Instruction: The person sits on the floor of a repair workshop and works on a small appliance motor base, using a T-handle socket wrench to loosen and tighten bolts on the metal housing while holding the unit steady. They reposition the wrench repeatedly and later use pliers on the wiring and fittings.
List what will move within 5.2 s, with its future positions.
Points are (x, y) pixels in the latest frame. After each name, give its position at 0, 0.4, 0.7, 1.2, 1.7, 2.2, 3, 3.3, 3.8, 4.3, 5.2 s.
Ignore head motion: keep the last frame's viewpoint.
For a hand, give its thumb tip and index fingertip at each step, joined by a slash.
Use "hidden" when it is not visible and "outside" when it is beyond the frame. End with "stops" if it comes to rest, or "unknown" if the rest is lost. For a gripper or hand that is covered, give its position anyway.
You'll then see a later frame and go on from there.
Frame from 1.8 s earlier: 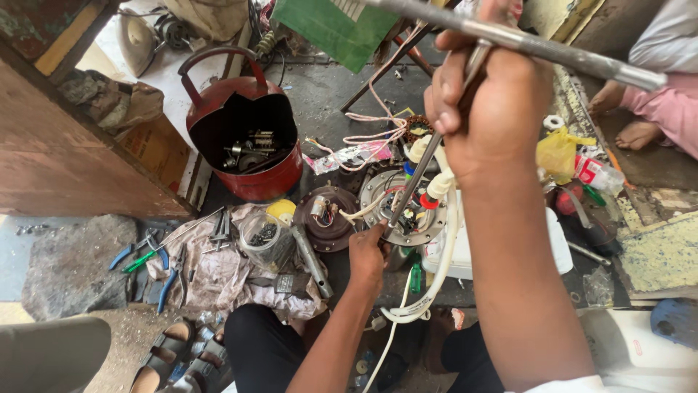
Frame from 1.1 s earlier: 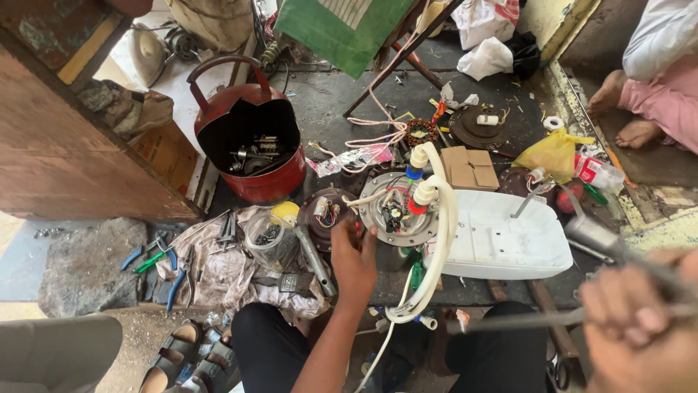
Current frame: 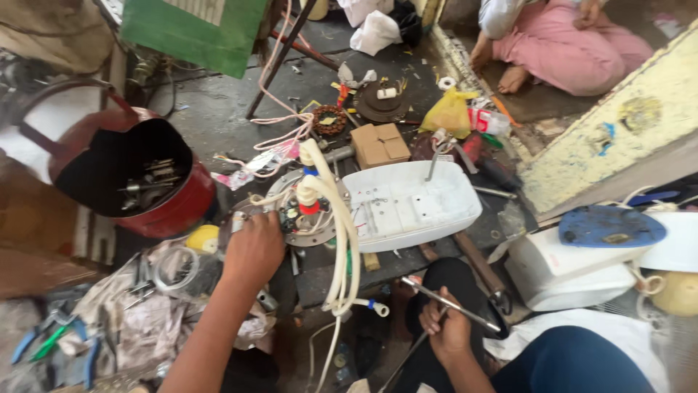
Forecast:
T-handle socket wrench: (447, 305) (445, 304) (445, 303) (440, 300) (425, 294) (426, 295) (440, 303) (442, 304) (433, 302) (430, 302) (421, 306)
blue-handled long-nose pliers: (96, 340) (96, 340) (96, 340) (96, 340) (96, 340) (96, 340) (95, 337) (110, 365) (223, 317) (268, 258) (262, 248)
left hand: (273, 232)/(268, 225) (278, 236)/(276, 225) (275, 230)/(267, 221) (285, 244)/(282, 223) (265, 243)/(250, 245) (108, 332)/(80, 334) (131, 341)/(90, 349) (122, 355)/(115, 359) (216, 318)/(230, 315) (260, 269)/(270, 271) (249, 257)/(253, 263)
right hand: (446, 281)/(437, 301) (442, 282)/(430, 297) (442, 282)/(430, 297) (440, 273)/(427, 294) (431, 264)/(419, 298) (430, 266)/(416, 292) (437, 278)/(419, 285) (437, 278)/(420, 286) (430, 274)/(410, 277) (424, 268)/(403, 268) (415, 261)/(402, 259)

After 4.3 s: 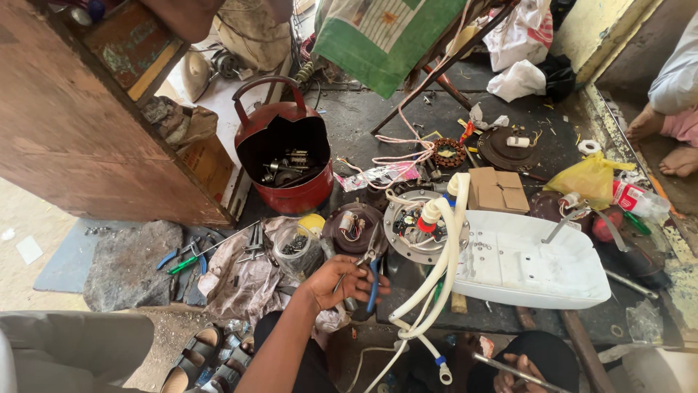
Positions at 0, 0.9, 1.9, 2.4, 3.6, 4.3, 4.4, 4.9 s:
T-handle socket wrench: (521, 374) (506, 374) (484, 235) (490, 227) stops
blue-handled long-nose pliers: (371, 264) (366, 254) (382, 291) (410, 296) stops
left hand: (361, 271)/(370, 277) (353, 257)/(355, 264) (362, 303)/(371, 310) (393, 326)/(412, 318) (410, 304)/(422, 318) (406, 295)/(413, 316) stops
right hand: (523, 335)/(497, 325) (512, 323)/(495, 316) (471, 229)/(481, 221) (466, 220)/(467, 207) stops

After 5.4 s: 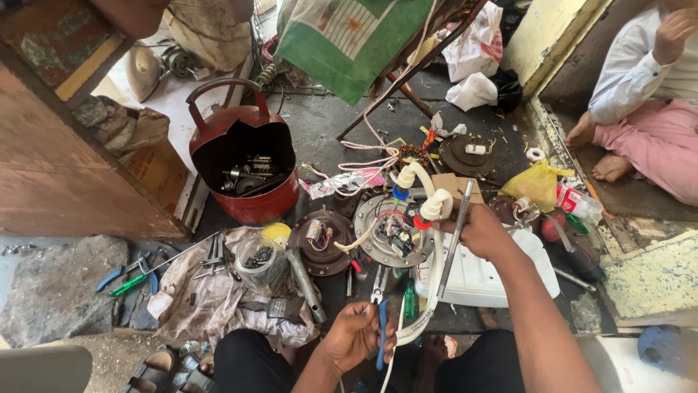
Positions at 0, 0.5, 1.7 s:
left hand: (370, 304)/(373, 325) (368, 299)/(380, 316) (379, 308)/(388, 324)

